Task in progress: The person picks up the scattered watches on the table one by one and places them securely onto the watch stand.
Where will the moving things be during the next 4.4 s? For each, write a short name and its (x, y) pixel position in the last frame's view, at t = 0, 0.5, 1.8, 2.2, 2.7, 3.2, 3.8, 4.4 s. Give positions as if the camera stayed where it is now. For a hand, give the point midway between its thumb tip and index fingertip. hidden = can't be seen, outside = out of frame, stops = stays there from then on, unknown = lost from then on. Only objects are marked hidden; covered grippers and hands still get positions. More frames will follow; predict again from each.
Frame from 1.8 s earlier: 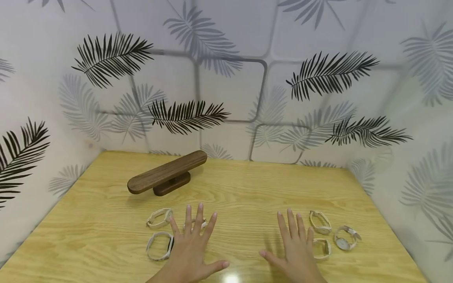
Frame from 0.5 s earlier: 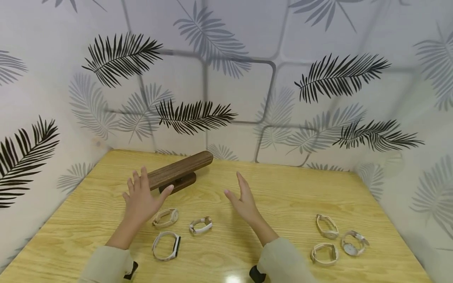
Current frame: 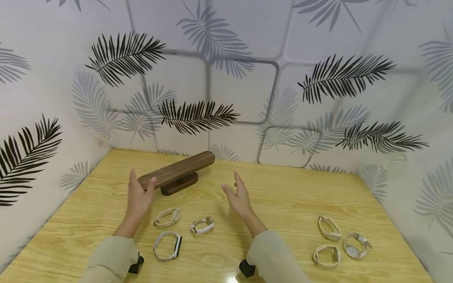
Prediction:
dark wooden watch stand: (176, 173) (176, 173) (183, 177) (186, 178) (194, 181) (206, 184) (223, 188) (241, 195)
left hand: (151, 171) (149, 179) (151, 170) (154, 171) (162, 173) (173, 176) (189, 179) (206, 185)
right hand: (230, 175) (229, 176) (226, 171) (227, 172) (234, 175) (245, 178) (260, 184) (279, 192)

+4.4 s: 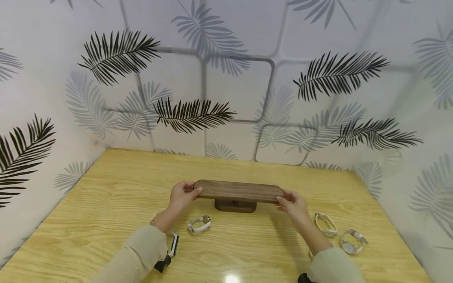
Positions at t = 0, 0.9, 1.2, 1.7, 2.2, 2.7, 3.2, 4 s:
dark wooden watch stand: (238, 193) (247, 200) stops
cream watch with round white dial: (156, 219) (156, 219) (156, 219) (156, 219) (156, 219) (171, 216) (172, 215) (182, 197)
left hand: (202, 183) (212, 187) (212, 188) (211, 187) (198, 185) (181, 206) (180, 211) (190, 193)
right hand: (276, 190) (286, 196) (286, 196) (287, 196) (279, 189) (265, 194) stops

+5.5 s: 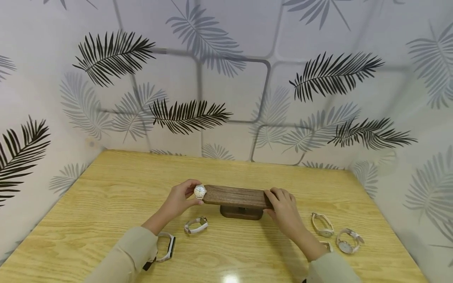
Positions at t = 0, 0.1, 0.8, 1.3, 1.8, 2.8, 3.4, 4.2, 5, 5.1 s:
cream watch with round white dial: (200, 192) (200, 192) (205, 192) (208, 193) (210, 194) (210, 194) (213, 194) (226, 196) (236, 196) (237, 196)
left hand: (206, 189) (206, 190) (211, 190) (213, 191) (215, 191) (214, 191) (218, 192) (230, 194) (239, 194) (240, 194)

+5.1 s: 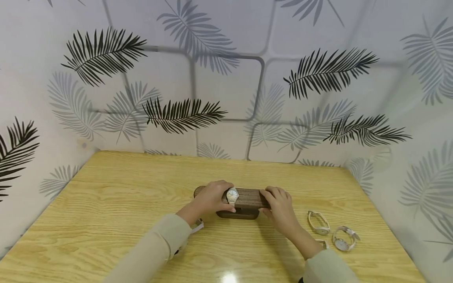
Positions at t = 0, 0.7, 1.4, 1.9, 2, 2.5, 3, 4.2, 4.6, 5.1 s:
rose-gold watch with white strap: (197, 226) (197, 226) (197, 226) (197, 226) (197, 226) (195, 226) (199, 228) (219, 225) (226, 223) (230, 223)
left hand: (236, 194) (234, 193) (212, 193) (199, 200) (197, 206) (198, 224) (203, 222) (225, 219) (230, 216) (234, 214)
right hand: (258, 196) (259, 196) (258, 195) (258, 195) (258, 195) (258, 195) (258, 195) (242, 204) (229, 213) (232, 216)

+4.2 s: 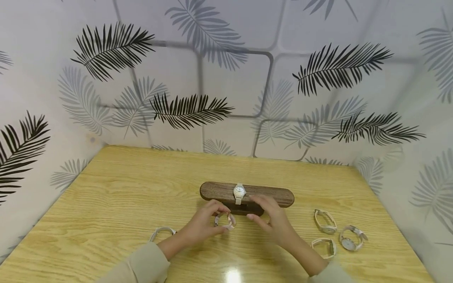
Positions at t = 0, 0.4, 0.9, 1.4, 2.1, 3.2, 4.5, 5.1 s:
rose-gold watch with white strap: (226, 222) (234, 219) (238, 219) (249, 222) (277, 220) (299, 202) (288, 197) (284, 197)
left hand: (230, 215) (236, 213) (240, 211) (235, 207) (221, 190) stops
right hand: (248, 201) (235, 210) (238, 213) (245, 217) (271, 214) (290, 198) (281, 193) (280, 193)

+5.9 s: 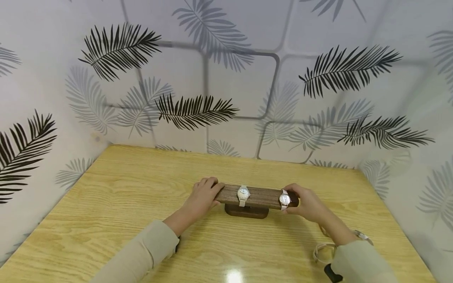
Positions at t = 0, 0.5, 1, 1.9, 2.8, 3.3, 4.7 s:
rose-gold watch with white strap: (285, 200) (270, 198) (259, 197) stops
beige watch with slim strap: (324, 230) (324, 230) (324, 230) (324, 230) (324, 230) (324, 230) (326, 220)
right hand: (280, 196) (265, 195) (255, 194) (254, 193) (309, 200) (325, 218) (321, 213)

